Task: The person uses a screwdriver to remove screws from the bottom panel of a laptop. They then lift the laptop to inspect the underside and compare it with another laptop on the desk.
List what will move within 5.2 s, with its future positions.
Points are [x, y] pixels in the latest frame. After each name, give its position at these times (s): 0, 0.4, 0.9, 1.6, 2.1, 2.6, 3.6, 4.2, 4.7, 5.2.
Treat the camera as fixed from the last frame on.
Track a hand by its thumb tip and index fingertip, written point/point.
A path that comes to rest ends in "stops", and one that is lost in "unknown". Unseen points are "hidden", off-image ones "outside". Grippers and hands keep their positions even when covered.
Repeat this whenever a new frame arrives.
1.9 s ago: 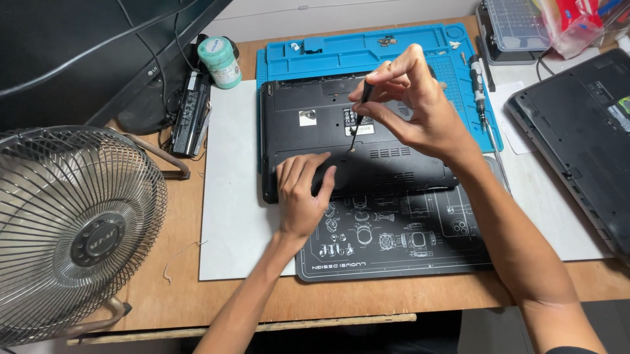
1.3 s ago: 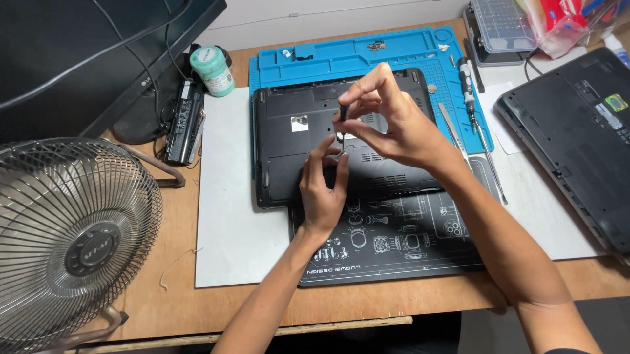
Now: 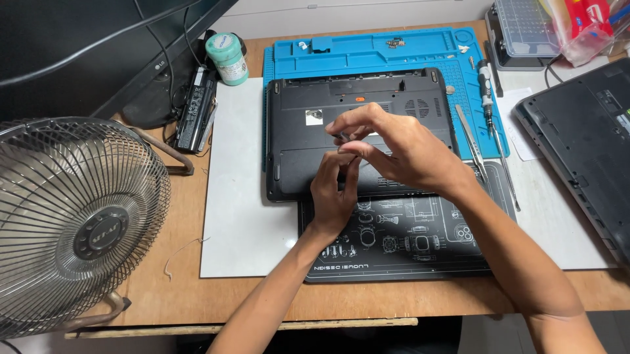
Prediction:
black precision screwdriver with blue cap: [345, 140] [346, 138] [347, 139] [376, 116] [393, 111] [389, 112] [378, 115] [375, 119] [374, 117] [369, 120]
right hand: [348, 149]/[338, 128] [349, 149]/[344, 121] [350, 147]/[350, 117] [374, 117]/[396, 79] [394, 102]/[440, 65] [391, 105]/[433, 67] [379, 120]/[405, 79] [376, 123]/[399, 81] [374, 124]/[396, 82] [370, 129]/[389, 84]

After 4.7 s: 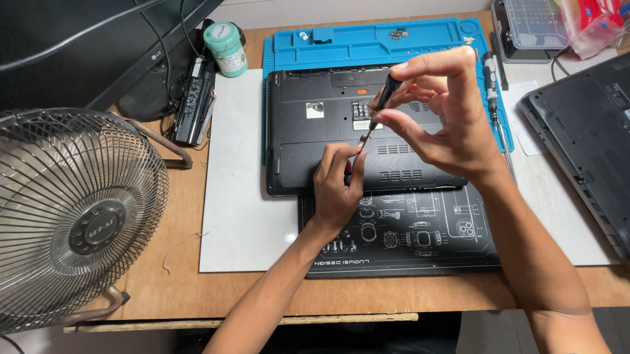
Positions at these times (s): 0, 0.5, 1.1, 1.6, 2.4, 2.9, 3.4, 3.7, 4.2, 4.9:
black precision screwdriver with blue cap: [378, 110] [373, 113] [372, 115] [370, 116] [487, 95] [480, 105] [463, 104] [460, 100] [468, 103] [469, 104]
left hand: [362, 156]/[361, 155] [362, 156]/[361, 154] [360, 156]/[360, 154] [360, 156]/[358, 155] [397, 175]/[391, 150] [404, 186]/[402, 165] stops
right hand: [378, 117]/[402, 73] [374, 122]/[395, 76] [372, 125]/[392, 78] [370, 127]/[387, 79] [494, 87]/[553, 59] [495, 96]/[535, 75] [459, 92]/[508, 68] [462, 81]/[502, 64] [474, 82]/[521, 71] [479, 89]/[515, 75]

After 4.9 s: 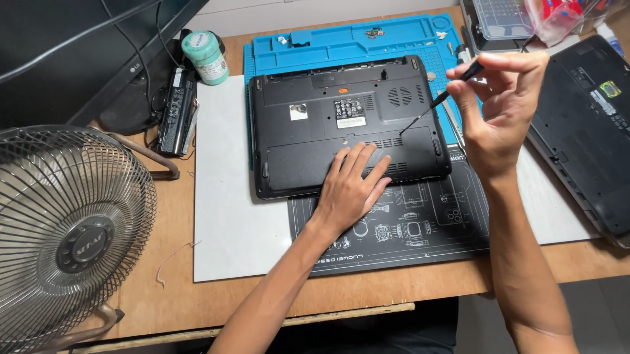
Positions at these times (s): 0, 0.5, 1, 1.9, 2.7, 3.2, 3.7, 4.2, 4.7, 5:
right hand: [453, 79]/[485, 64] [455, 81]/[490, 68] [449, 92]/[497, 75] [450, 86]/[484, 66] [428, 98]/[450, 67] [420, 106]/[432, 83] [419, 106]/[450, 77] [445, 112]/[440, 80] [433, 99]/[433, 86] [433, 98]/[446, 102]

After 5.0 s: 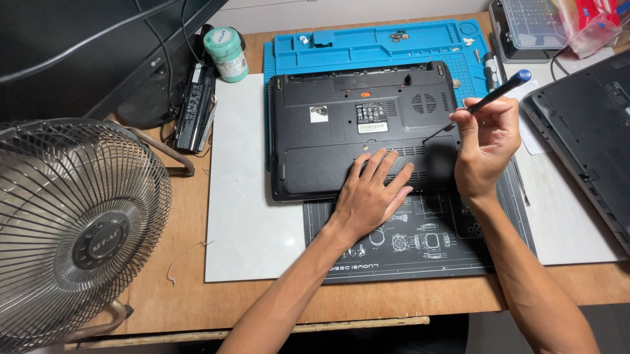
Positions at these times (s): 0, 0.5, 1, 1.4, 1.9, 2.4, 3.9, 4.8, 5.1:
black precision screwdriver with blue cap: [475, 107] [479, 107] [476, 109] [473, 106] [464, 105] [470, 107] [432, 97] [379, 121] [358, 137]
left hand: [411, 187]/[409, 166] [411, 186]/[409, 166] [410, 186]/[409, 166] [410, 186]/[408, 166] [410, 186]/[408, 166] [410, 186]/[411, 166] [408, 185]/[409, 167] [400, 178]/[402, 167] [389, 170]/[391, 160]
right hand: [463, 108]/[476, 113] [467, 109]/[478, 112] [463, 111]/[473, 113] [462, 113]/[460, 106] [452, 111]/[456, 112] [454, 111]/[458, 112] [422, 117]/[423, 117] [407, 131]/[402, 126] [402, 137]/[393, 133]

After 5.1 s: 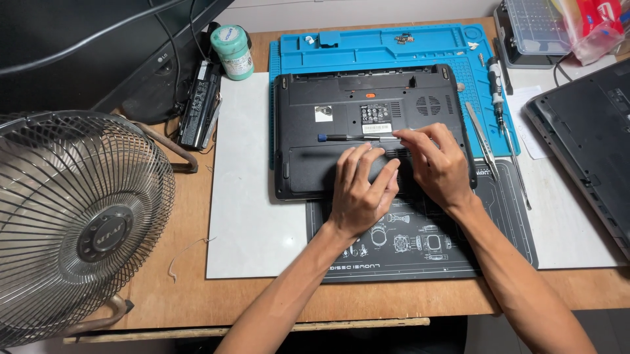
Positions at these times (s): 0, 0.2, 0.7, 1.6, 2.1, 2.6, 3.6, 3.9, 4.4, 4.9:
black precision screwdriver with blue cap: [362, 138] [360, 146] [362, 160] stops
left hand: [393, 170]/[395, 161] [381, 164]/[386, 151] [372, 159]/[382, 150] [367, 161]/[385, 153] [370, 161]/[383, 152] stops
right hand: [406, 138]/[397, 134] [401, 144]/[393, 142] [393, 149]/[387, 147] [392, 149]/[393, 153] [413, 137]/[417, 141] [396, 148]/[399, 146] [397, 147]/[398, 147] [401, 146]/[399, 145] [393, 147]/[391, 147] [393, 147]/[390, 147]

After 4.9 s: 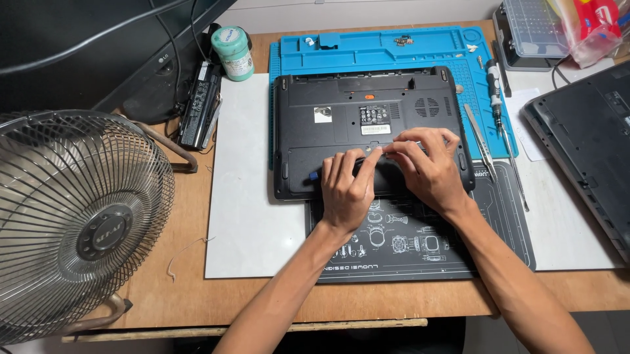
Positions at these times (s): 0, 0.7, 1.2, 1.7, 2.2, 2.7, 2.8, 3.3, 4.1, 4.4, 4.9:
black precision screwdriver with blue cap: [359, 162] [359, 164] [360, 164] [360, 163] [361, 163] [360, 163] [360, 163] [361, 163] [359, 162] [358, 166] [255, 138]
left hand: [369, 160]/[378, 152] [365, 162]/[382, 152] [358, 164]/[381, 154] [358, 164]/[383, 153] [363, 163]/[382, 152] [371, 160]/[381, 151] [372, 161]/[381, 152] [372, 160]/[380, 151] [369, 160]/[378, 150] [367, 163]/[377, 152] [256, 144]/[259, 137]
right hand: [392, 149]/[390, 149] [394, 151]/[391, 153] [393, 152]/[392, 157] [395, 153]/[392, 155] [396, 151]/[391, 153] [392, 151]/[390, 147] [393, 151]/[391, 147] [393, 151]/[391, 147] [394, 149]/[389, 146] [396, 149]/[390, 149] [379, 161]/[372, 154]

